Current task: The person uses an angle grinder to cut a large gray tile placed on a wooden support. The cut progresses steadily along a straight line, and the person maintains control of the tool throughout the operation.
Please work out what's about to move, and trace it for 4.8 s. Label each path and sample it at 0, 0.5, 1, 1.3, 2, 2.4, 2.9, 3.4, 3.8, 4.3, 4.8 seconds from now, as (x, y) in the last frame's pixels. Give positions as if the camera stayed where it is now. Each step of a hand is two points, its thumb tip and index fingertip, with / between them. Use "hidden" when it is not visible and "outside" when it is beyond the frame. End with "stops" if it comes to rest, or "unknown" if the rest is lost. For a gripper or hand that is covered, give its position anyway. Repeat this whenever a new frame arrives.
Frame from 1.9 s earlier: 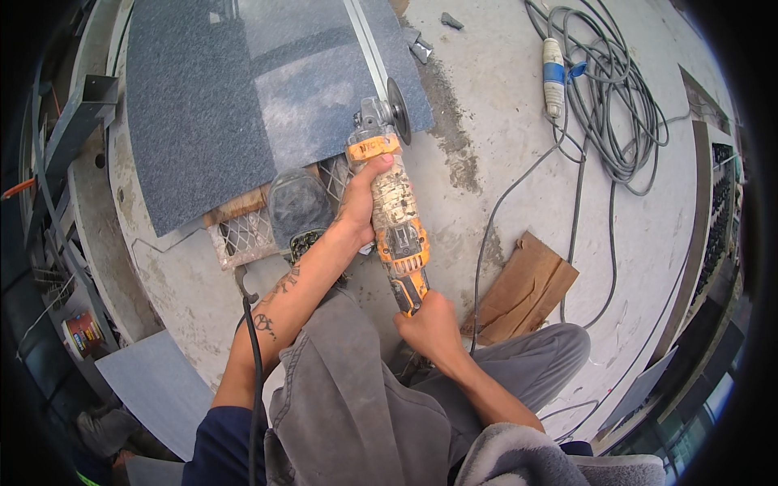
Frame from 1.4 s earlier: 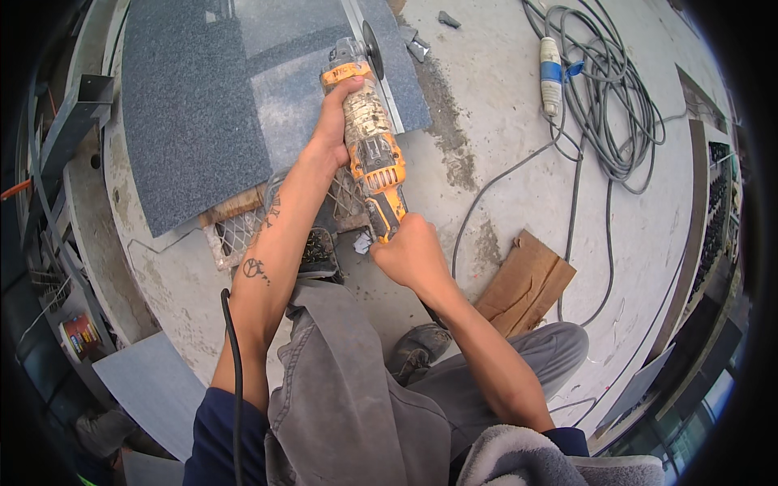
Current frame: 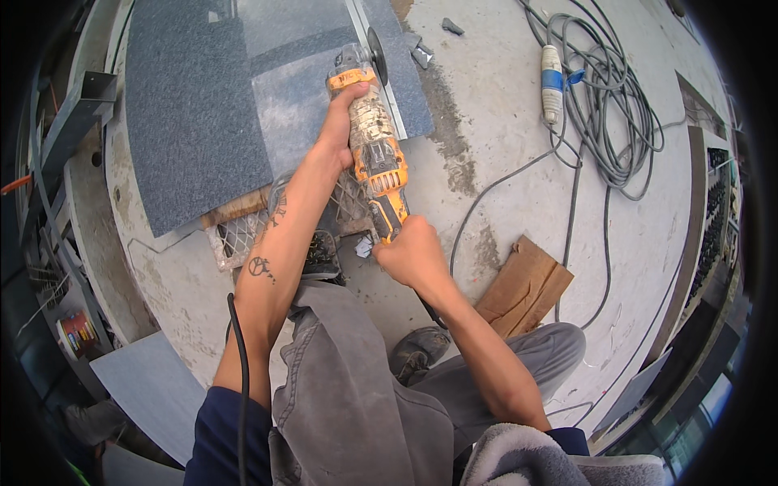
orange angle grinder: (374, 137) (390, 203) (375, 140) (386, 178) (382, 163) (380, 155) (390, 191) (379, 146) (389, 185) (392, 207) (394, 212)
left hand: (365, 83)/(379, 97) (384, 153)/(396, 163) (365, 85)/(380, 95) (377, 127)/(389, 136) (373, 109)/(386, 121) (371, 99)/(386, 114) (382, 139)/(396, 149) (369, 91)/(384, 105) (379, 132)/(395, 146) (384, 156)/(398, 169) (387, 164)/(400, 176)
right hand: (384, 247)/(400, 249) (399, 310)/(413, 315) (385, 250)/(400, 251) (394, 291)/(409, 293) (392, 275)/(406, 277) (391, 266)/(405, 267) (399, 303)/(412, 304) (391, 258)/(402, 260) (397, 293)/(411, 296) (401, 312)/(415, 316) (402, 318)/(413, 318)

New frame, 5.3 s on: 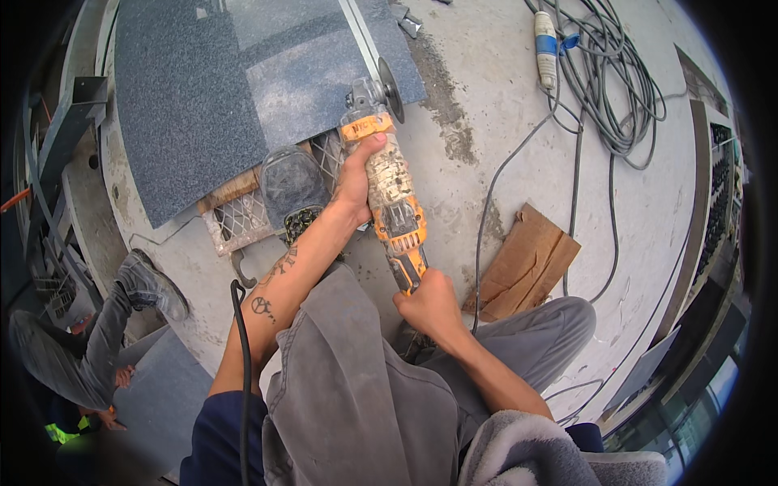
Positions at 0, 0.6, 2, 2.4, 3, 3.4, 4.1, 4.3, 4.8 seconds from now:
orange angle grinder: (391, 186) (382, 156) (389, 178) (390, 183) (378, 139) (389, 178) (384, 158) (384, 158) (387, 168)
left hand: (379, 136)/(395, 148) (370, 105)/(387, 117) (377, 130)/(395, 142) (380, 133)/(397, 146) (365, 90)/(382, 102) (377, 128)/(394, 139) (372, 108)/(388, 121) (371, 107)/(388, 118) (374, 118)/(390, 128)
right hand: (405, 296)/(418, 294) (399, 270)/(412, 268) (403, 288)/(417, 288) (403, 289)/(418, 288) (394, 251)/(409, 253) (404, 287)/(418, 284) (399, 267)/(412, 268) (400, 265)/(414, 266) (401, 277)/(415, 276)

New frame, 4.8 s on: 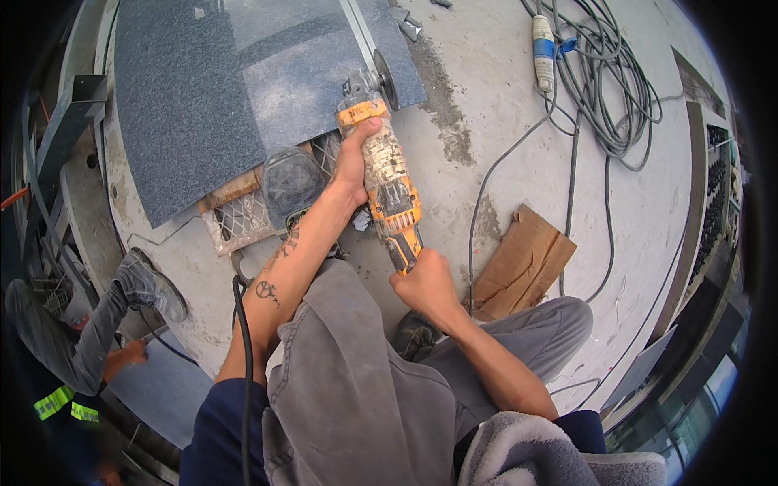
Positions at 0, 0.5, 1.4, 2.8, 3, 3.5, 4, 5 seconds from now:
orange angle grinder: (387, 169) (386, 170) (380, 173) (385, 179) (385, 176) (386, 178) (482, 142) (450, 21)
left hand: (374, 119)/(390, 130) (374, 122)/(389, 133) (373, 125)/(390, 137) (375, 130)/(393, 140) (375, 128)/(393, 139) (379, 131)/(394, 141) (493, 110)/(486, 109) (407, 79)/(394, 68)
right hand: (400, 276)/(414, 275) (398, 275)/(414, 272) (394, 278)/(407, 274) (395, 283)/(412, 282) (395, 282)/(411, 280) (396, 280)/(411, 279) (465, 227)/(486, 217) (450, 113)/(465, 123)

